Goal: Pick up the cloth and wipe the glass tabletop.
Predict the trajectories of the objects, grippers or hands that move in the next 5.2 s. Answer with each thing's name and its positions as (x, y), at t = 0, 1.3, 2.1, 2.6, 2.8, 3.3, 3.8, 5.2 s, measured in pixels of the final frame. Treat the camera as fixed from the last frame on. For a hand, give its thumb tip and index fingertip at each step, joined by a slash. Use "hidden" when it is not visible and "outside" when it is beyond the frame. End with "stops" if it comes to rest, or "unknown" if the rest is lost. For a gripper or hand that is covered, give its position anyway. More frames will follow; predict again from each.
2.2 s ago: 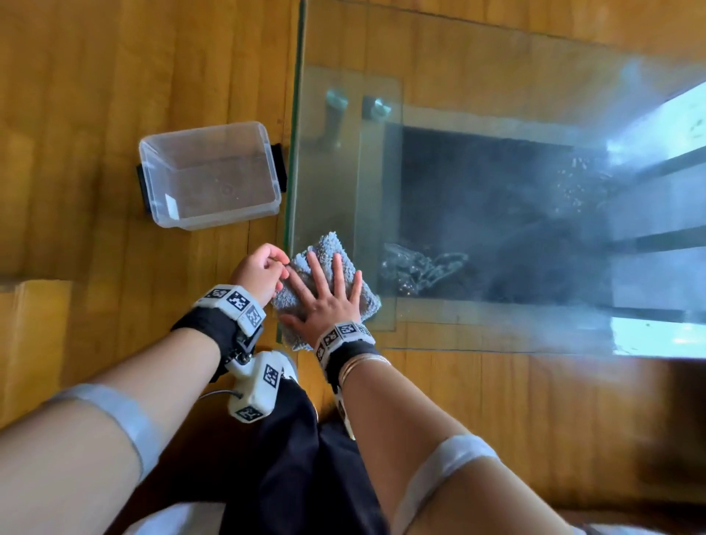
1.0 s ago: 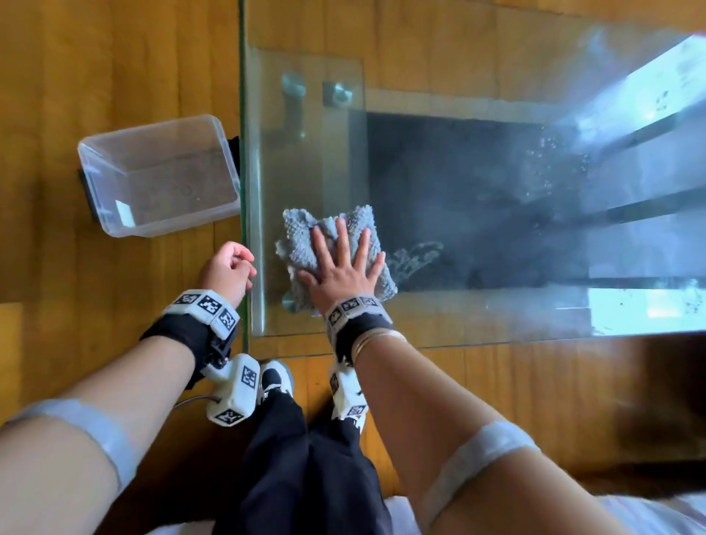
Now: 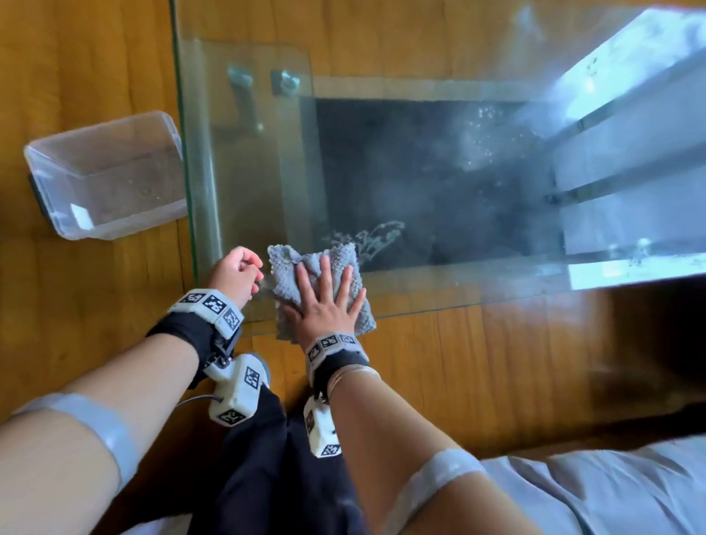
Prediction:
grey cleaning cloth: (320, 290) (428, 198) (379, 109) (397, 58) (471, 53) (445, 8) (448, 78) (426, 115)
left hand: (247, 266)/(261, 267) (280, 182)/(297, 176) (306, 124)/(320, 116) (326, 82)/(344, 70) (337, 62)/(356, 49) (345, 62)/(363, 50) (373, 67)/(393, 57) (336, 164)/(354, 156)
right hand: (284, 301)/(299, 262) (395, 198)/(421, 174) (355, 120)/(359, 87) (374, 67)/(373, 36) (444, 50)/(460, 27) (420, 11)/outside (428, 85)/(426, 58) (401, 118)/(407, 93)

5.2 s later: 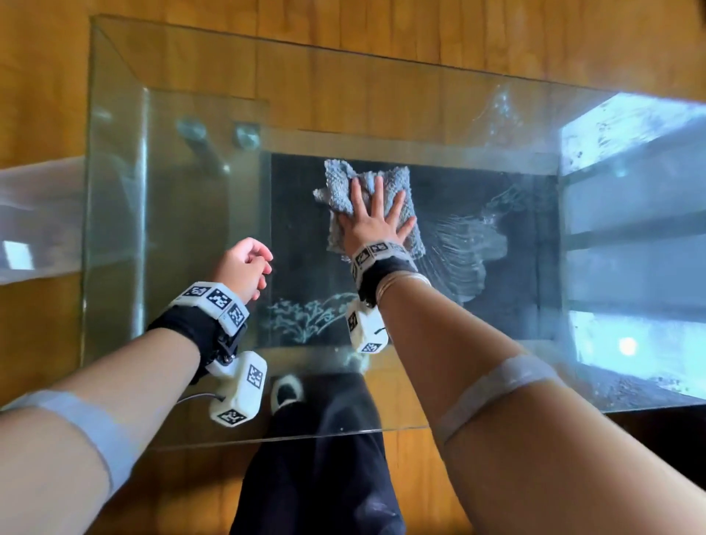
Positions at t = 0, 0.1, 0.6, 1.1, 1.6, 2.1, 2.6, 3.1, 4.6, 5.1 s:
grey cleaning cloth: (371, 210) (358, 195) (432, 276) (370, 336) (482, 373) (472, 357) (467, 305) (443, 292) (461, 185) (496, 268)
left hand: (254, 262)/(270, 261) (242, 262)/(258, 259) (275, 268)/(294, 268) (276, 318)/(295, 321) (332, 363)/(352, 369) (346, 327)/(368, 333) (335, 279)/(356, 281) (320, 249)/(340, 251) (338, 192)/(360, 189) (361, 224)/(382, 223)
right hand: (340, 212)/(352, 182) (325, 198)/(335, 168) (393, 279)/(413, 246) (336, 349)/(343, 309) (452, 372)/(469, 340) (440, 359)/(453, 324) (433, 300)/(456, 270) (410, 290)/(432, 257) (431, 189)/(434, 158) (469, 268)/(474, 239)

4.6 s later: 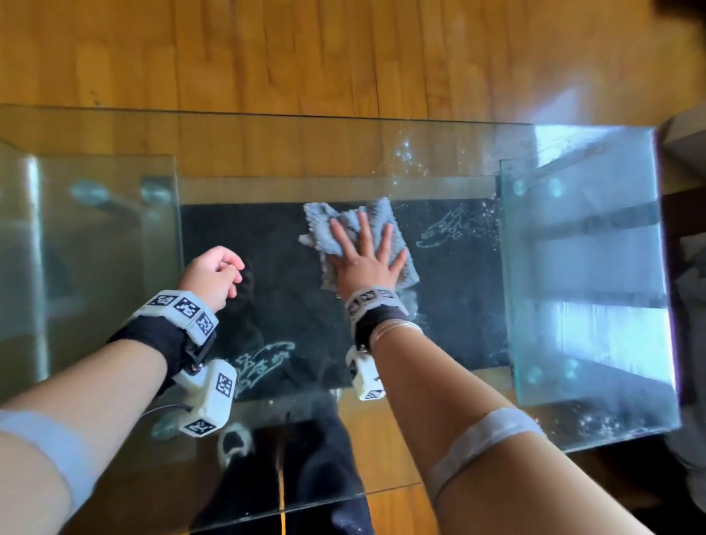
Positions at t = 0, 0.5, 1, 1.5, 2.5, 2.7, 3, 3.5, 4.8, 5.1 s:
grey cleaning cloth: (360, 246) (402, 330) (362, 326) (411, 370) (373, 253) (434, 210) (362, 190) (379, 164) (418, 215) (413, 293)
left hand: (223, 270)/(241, 269) (248, 302)/(266, 303) (261, 297)/(279, 300) (286, 315)/(303, 321) (299, 253)/(315, 256) (295, 224)/(312, 226) (300, 201)/(316, 203) (307, 183)/(324, 184) (326, 236)/(343, 238) (307, 315)/(323, 318)
right hand: (327, 254)/(330, 220) (373, 332)/(381, 299) (336, 339)/(333, 303) (385, 378)/(389, 342) (350, 267)/(348, 230) (402, 207)/(416, 179) (331, 202)/(329, 168) (349, 171)/(354, 139) (387, 219)/(391, 190) (384, 297)/(388, 267)

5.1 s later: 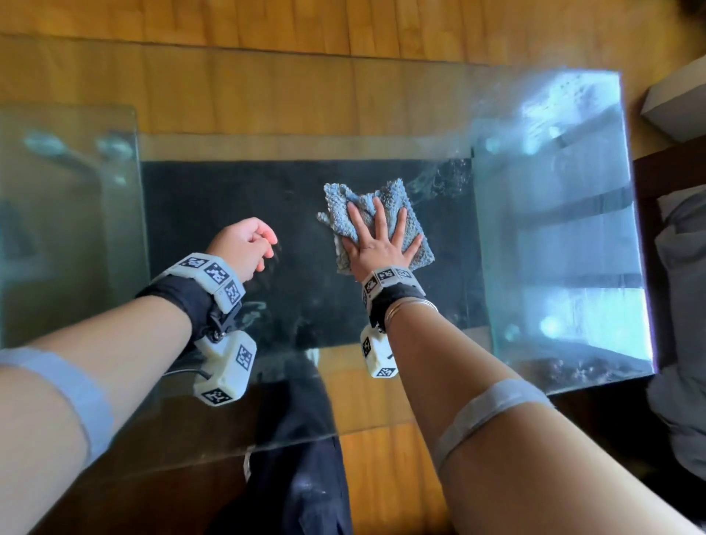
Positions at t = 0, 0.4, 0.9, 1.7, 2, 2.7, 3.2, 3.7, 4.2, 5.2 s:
grey cleaning cloth: (375, 228) (368, 337) (369, 409) (476, 351) (422, 319) (441, 312) (398, 317) (405, 319) (456, 214) (458, 123)
left hand: (260, 243)/(276, 244) (272, 343)/(290, 347) (291, 394)/(310, 401) (373, 344)/(391, 344) (375, 321)/(394, 324) (355, 291)/(377, 292) (329, 301)/(348, 302) (328, 303)/(347, 303) (343, 238)/(359, 236) (373, 173)/(392, 169)
right hand: (344, 233)/(349, 203) (336, 344)/(342, 310) (336, 434)/(342, 393) (446, 362)/(451, 327) (391, 340)/(390, 304) (413, 323)/(415, 288) (376, 341)/(367, 308) (378, 338)/(376, 301) (426, 214)/(435, 186) (430, 134)/(429, 105)

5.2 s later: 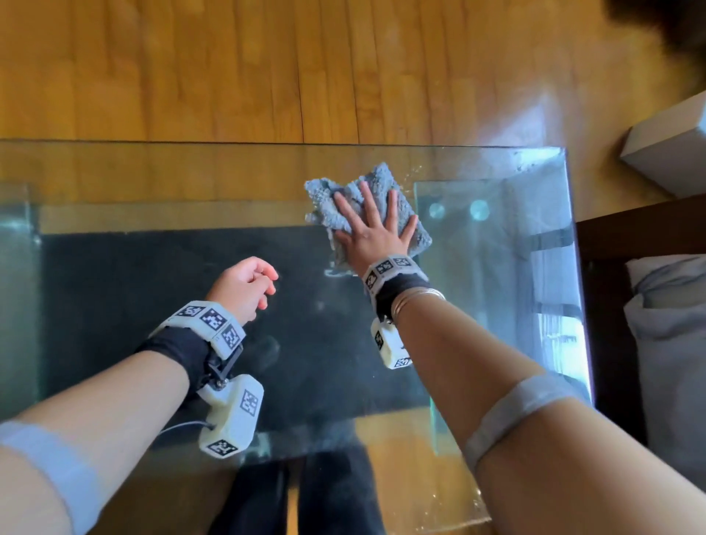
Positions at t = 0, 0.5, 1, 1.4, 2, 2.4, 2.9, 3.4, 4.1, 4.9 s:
grey cleaning cloth: (367, 217) (339, 181) (426, 176) (413, 191) (351, 331) (325, 420) (343, 500) (476, 493) (415, 471) (420, 240)
left hand: (259, 281)/(276, 281) (267, 249)/(285, 249) (282, 239)/(301, 236) (273, 249)/(292, 246) (253, 368)/(272, 372) (247, 442)/(266, 448) (283, 498)/(303, 508) (350, 514)/(372, 522) (322, 463)/(343, 470) (359, 277)/(380, 278)
right hand: (334, 230)/(335, 196) (307, 195)/(303, 161) (394, 169)/(407, 141) (377, 179)/(399, 152) (314, 333)/(331, 298) (286, 429)/(300, 389) (298, 527)/(303, 480) (440, 499)/(452, 460) (375, 479)/(389, 438) (384, 247)/(393, 212)

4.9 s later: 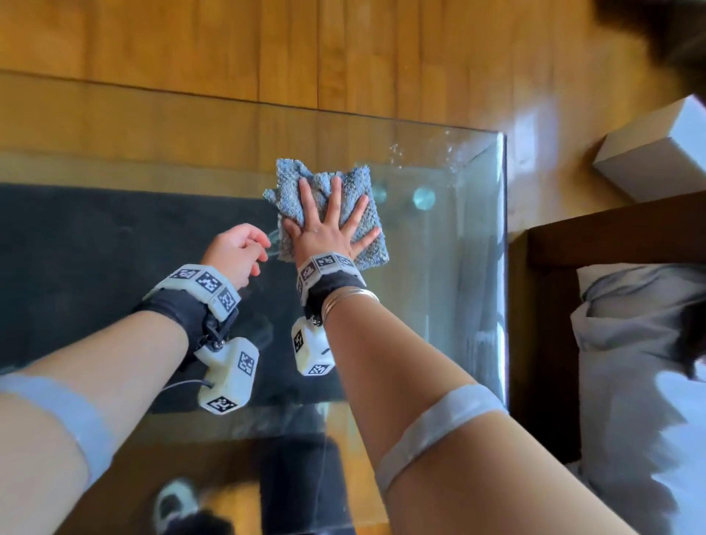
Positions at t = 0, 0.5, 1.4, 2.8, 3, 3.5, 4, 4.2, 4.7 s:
grey cleaning cloth: (328, 214) (374, 137) (472, 159) (476, 208) (471, 181) (467, 203) (482, 166) (480, 201) (479, 319)
left hand: (251, 247)/(269, 248) (275, 196)/(294, 195) (300, 175)/(318, 176) (333, 189)/(351, 190) (319, 194)/(337, 196) (295, 195)/(312, 198) (323, 215)/(340, 217) (335, 228)/(351, 231) (318, 309)/(338, 313)
right hand: (285, 217)/(301, 181) (338, 139)/(344, 105) (444, 149)/(464, 124) (445, 205)/(465, 178) (438, 176)/(459, 152) (434, 201)/(447, 173) (457, 165)/(477, 137) (451, 196)/(469, 169) (447, 315)/(465, 285)

